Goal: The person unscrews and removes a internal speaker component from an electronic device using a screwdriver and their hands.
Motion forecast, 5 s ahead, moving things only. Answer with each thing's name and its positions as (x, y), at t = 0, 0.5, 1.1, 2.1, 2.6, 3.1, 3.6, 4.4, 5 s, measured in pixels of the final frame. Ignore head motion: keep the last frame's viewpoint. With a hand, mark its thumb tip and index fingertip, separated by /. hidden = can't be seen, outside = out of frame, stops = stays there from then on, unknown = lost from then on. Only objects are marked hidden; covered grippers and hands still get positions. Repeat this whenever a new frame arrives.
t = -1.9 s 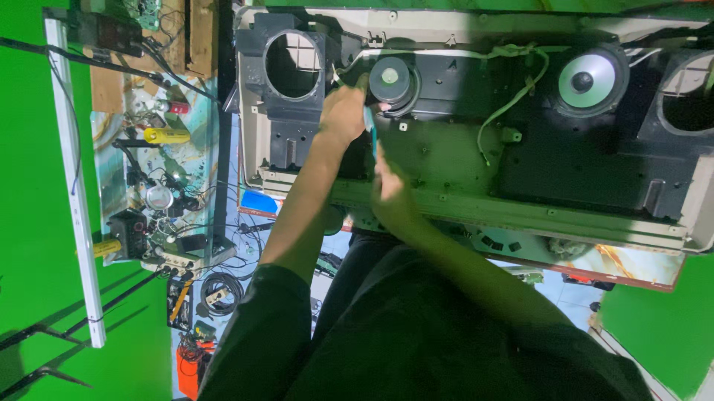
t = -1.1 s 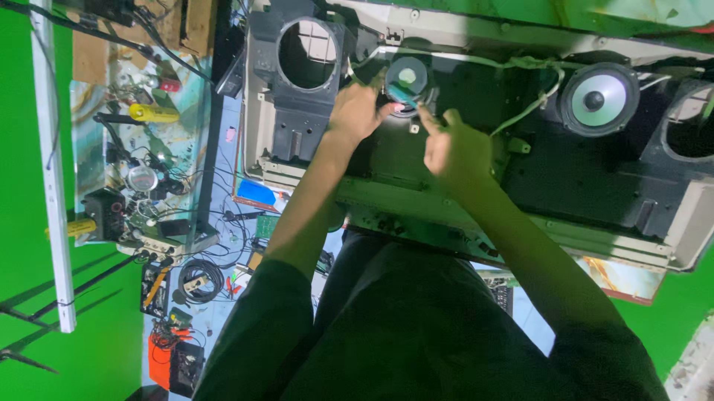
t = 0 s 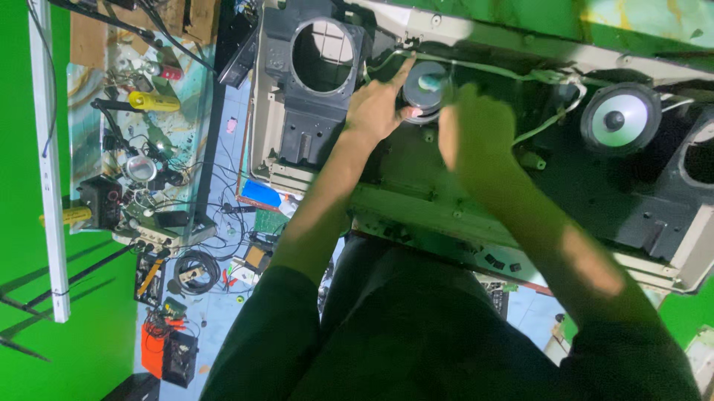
teal toothbrush: (440, 89) (448, 87) (445, 89) (434, 105) (436, 101) (451, 95) (440, 85) (442, 70) (441, 97)
right hand: (451, 121)/(455, 109) (467, 127)/(457, 94) (471, 115)/(471, 87) (435, 141)/(446, 118) (447, 139)/(456, 125) (482, 117)/(478, 111) (462, 101)/(464, 102) (467, 93)/(461, 77) (468, 126)/(468, 124)

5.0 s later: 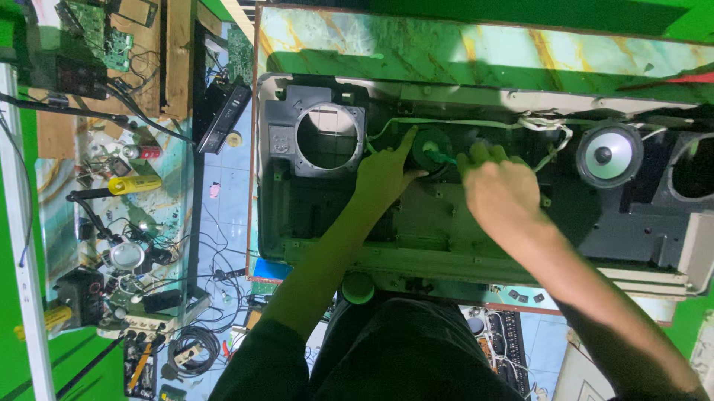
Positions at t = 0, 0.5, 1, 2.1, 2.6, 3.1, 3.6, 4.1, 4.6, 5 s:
teal toothbrush: (448, 159) (443, 166) (466, 183) (526, 243) (534, 228) (481, 181) (407, 189) (409, 184) (395, 206) (429, 197)
round black speaker with exposed magnet: (430, 150) (430, 151) (432, 144) (442, 162) (428, 161) (386, 172) (381, 178) (391, 174) (389, 182) (390, 184)
left hand: (425, 178)/(413, 125) (426, 178)/(410, 127) (427, 167)/(406, 122) (465, 171)/(422, 147) (431, 165)/(407, 144) (368, 173)/(360, 143) (359, 173)/(362, 137) (359, 202)/(380, 197) (374, 201)/(387, 197) (376, 203)/(391, 197)
right hand: (481, 184)/(479, 180) (467, 185)/(470, 193) (474, 224)/(472, 201) (539, 268)/(536, 249) (542, 253)/(536, 229) (465, 210)/(470, 197) (417, 198)/(423, 194) (420, 192)/(426, 190) (407, 220)/(410, 210) (457, 211)/(454, 205)

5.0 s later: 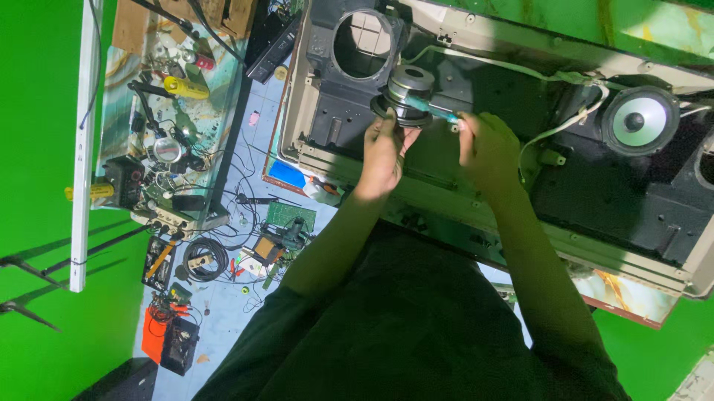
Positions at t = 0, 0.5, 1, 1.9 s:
teal toothbrush: (438, 113) (448, 105) (436, 112) (430, 126)
left hand: (389, 112)/(404, 110) (395, 110)/(409, 113) (395, 109)/(408, 118) (387, 110)/(383, 99)
right hand: (462, 130)/(461, 126) (460, 123)/(461, 116) (455, 132)/(456, 126) (462, 143)/(439, 127)

